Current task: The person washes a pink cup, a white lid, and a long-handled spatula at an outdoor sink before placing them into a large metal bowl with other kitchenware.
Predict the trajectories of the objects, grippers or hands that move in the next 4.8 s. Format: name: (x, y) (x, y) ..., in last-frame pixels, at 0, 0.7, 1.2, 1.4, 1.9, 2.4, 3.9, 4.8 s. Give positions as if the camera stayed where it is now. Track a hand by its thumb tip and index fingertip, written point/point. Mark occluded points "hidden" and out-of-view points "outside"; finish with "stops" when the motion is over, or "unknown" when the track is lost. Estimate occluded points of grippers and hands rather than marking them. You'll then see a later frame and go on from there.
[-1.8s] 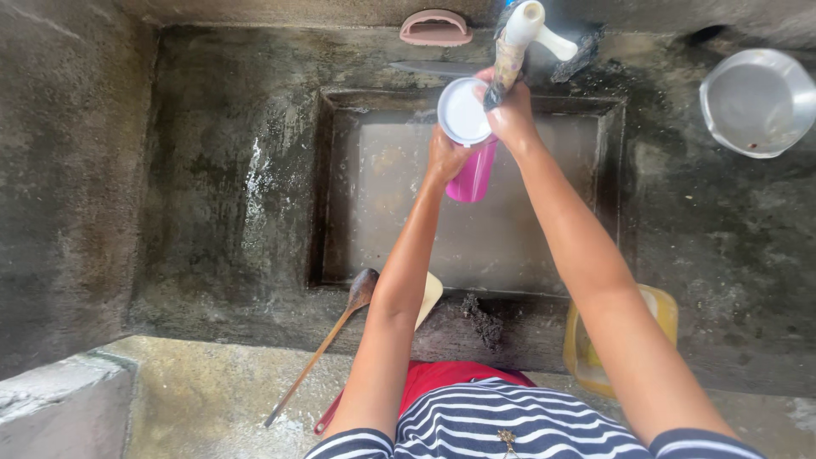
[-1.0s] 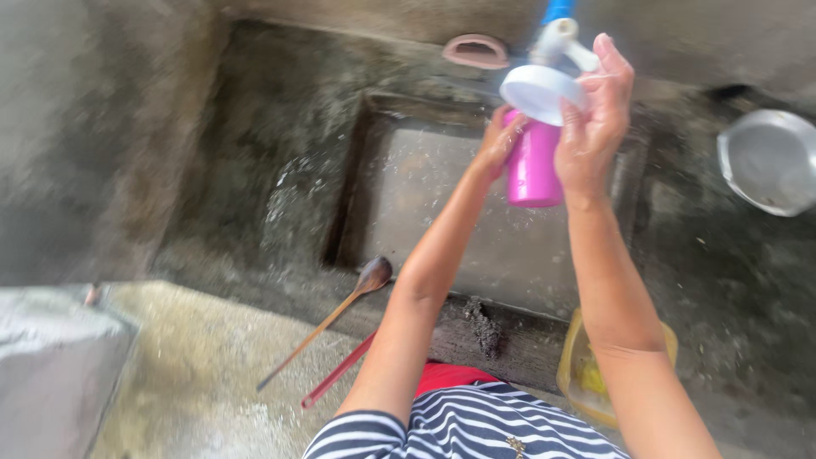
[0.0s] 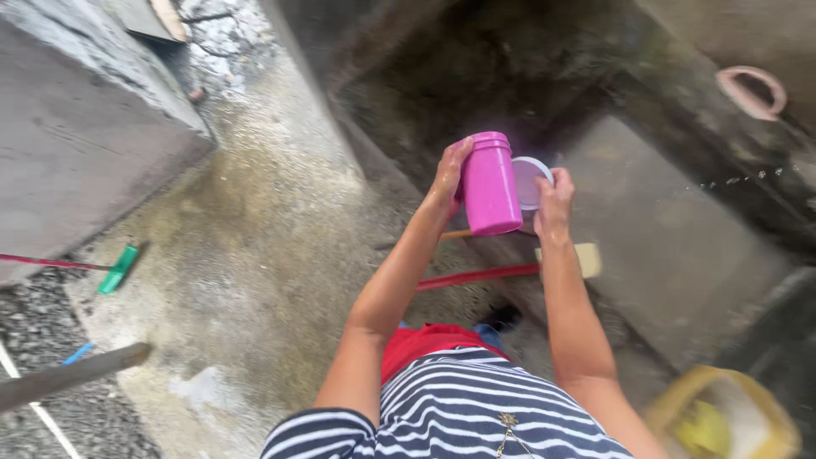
pink plastic cup: (491, 184) (188, 76) outside outside outside outside outside outside
white round lid: (530, 184) (216, 51) outside outside outside outside outside hidden
left hand: (469, 140)/(474, 142) (141, 37)/(155, 35) outside outside outside outside outside outside
right hand: (534, 182)/(540, 177) (217, 57)/(225, 49) outside outside outside outside outside outside

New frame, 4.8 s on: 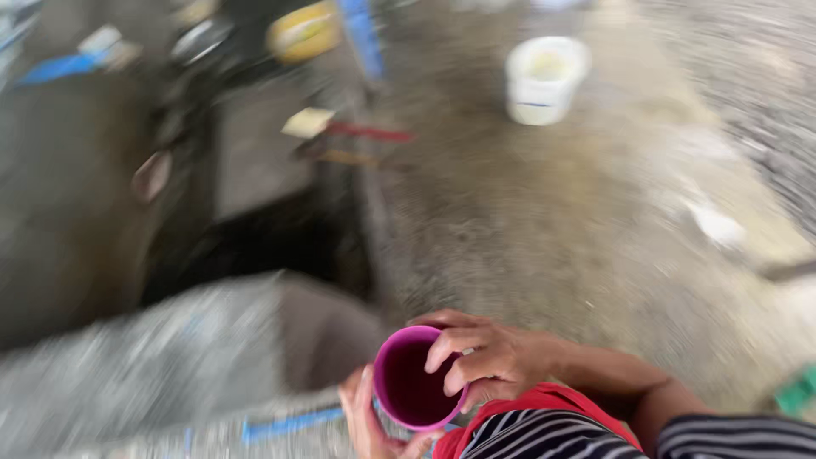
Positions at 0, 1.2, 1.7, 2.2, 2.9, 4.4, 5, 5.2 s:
pink plastic cup: (418, 377) outside outside outside outside hidden hidden hidden
left hand: (439, 431)/(371, 368) outside outside outside outside unknown
right hand: (461, 417)/(452, 392) outside outside outside outside outside unknown

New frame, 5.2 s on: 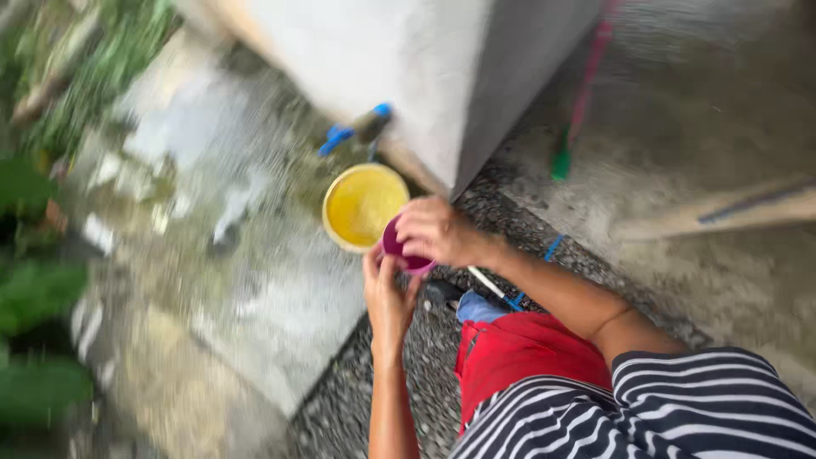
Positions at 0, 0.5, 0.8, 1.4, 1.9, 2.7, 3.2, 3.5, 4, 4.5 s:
pink plastic cup: (408, 245) (722, 262) outside outside outside outside outside outside outside outside
left hand: (421, 273)/(400, 263) (699, 302)/(705, 233) outside outside outside outside outside outside outside outside
right hand: (405, 252)/(406, 238) (703, 300)/(722, 298) outside outside outside outside outside outside outside outside

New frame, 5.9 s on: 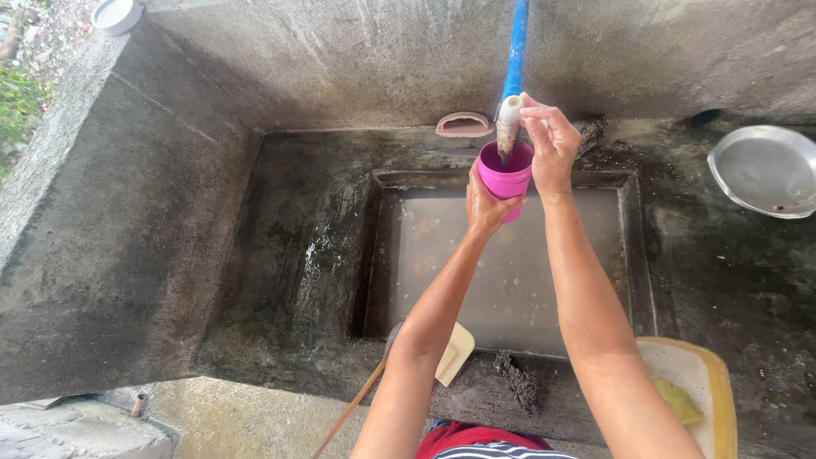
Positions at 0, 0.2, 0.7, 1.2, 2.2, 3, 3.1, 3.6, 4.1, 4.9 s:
pink plastic cup: (506, 176) (506, 178) (505, 180) (504, 179) (504, 180) (504, 182) (504, 182) (504, 182) (503, 183) (500, 194)
left hand: (527, 200)/(481, 157) (529, 201)/(483, 158) (528, 203)/(482, 158) (527, 204)/(482, 159) (526, 204)/(483, 159) (526, 205)/(482, 161) (525, 204)/(483, 162) (525, 205)/(481, 163) (522, 205)/(478, 165) (516, 216)/(477, 179)

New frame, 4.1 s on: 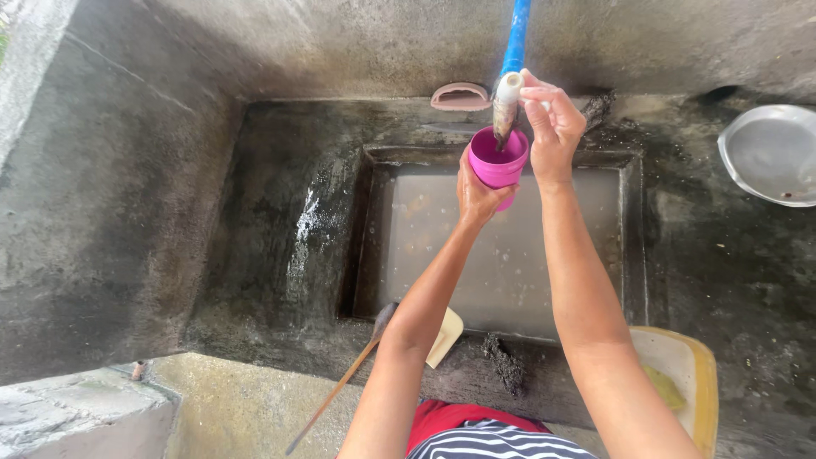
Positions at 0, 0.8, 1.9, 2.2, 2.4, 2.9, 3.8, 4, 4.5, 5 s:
pink plastic cup: (498, 162) (495, 173) (499, 173) (499, 173) (499, 172) (494, 167) (496, 178) (498, 174) (499, 160) (435, 115)
red-handled spatula and wooden spoon: (440, 342) (440, 342) (440, 342) (440, 342) (440, 342) (440, 342) (383, 381) (385, 382) (452, 248) (466, 233)
left hand: (517, 186)/(472, 141) (511, 197)/(471, 156) (514, 199)/(476, 156) (515, 198)/(475, 156) (515, 198)/(476, 154) (515, 196)/(471, 151) (425, 368)/(402, 324) (407, 364)/(402, 328) (465, 211)/(444, 196) (455, 201)/(437, 193)
right hand: (530, 100)/(525, 95) (532, 100)/(525, 93) (532, 100)/(525, 92) (530, 101)/(525, 93) (531, 102)/(529, 87) (493, 193)/(507, 183) (491, 195)/(507, 189) (493, 193)/(508, 189) (494, 180)/(506, 175) (435, 135)/(443, 130)

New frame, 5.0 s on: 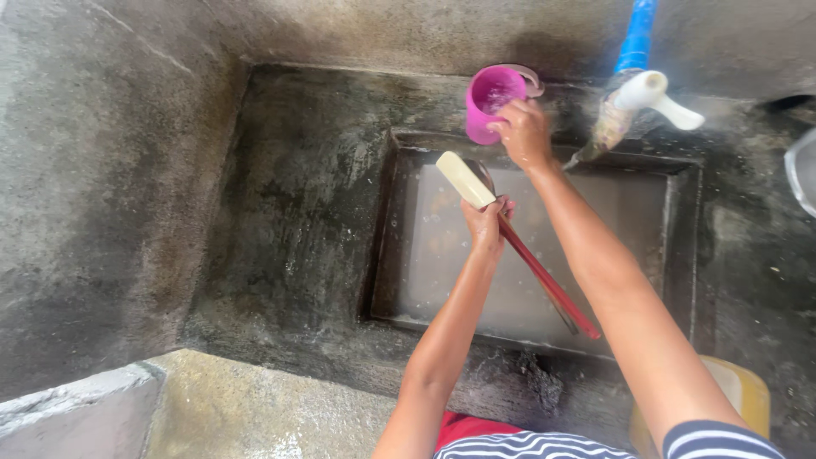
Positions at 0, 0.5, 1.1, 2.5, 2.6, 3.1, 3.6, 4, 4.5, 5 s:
pink plastic cup: (493, 103) (413, 96) stops
red-handled spatula and wooden spoon: (513, 240) (492, 239) (556, 256) (544, 245) (547, 242) (575, 177) (529, 145) (538, 213) (540, 234) (553, 244)
left hand: (500, 201)/(478, 190) (488, 199)/(469, 184) (553, 215)/(554, 215) (542, 192)/(544, 190) (540, 185)/(543, 185) (559, 131)/(562, 131) (528, 99)/(528, 108) (547, 185)/(534, 170) (544, 197)/(544, 195) (558, 210)/(544, 188)
right hand: (489, 126)/(499, 122) (432, 117)/(449, 79) (558, 142)/(558, 149) (575, 126)/(569, 131) (559, 144)/(557, 142) (558, 145)/(553, 148) (567, 190)/(573, 181) (565, 127)/(579, 124) (556, 145)/(584, 134) (542, 162)/(561, 130)

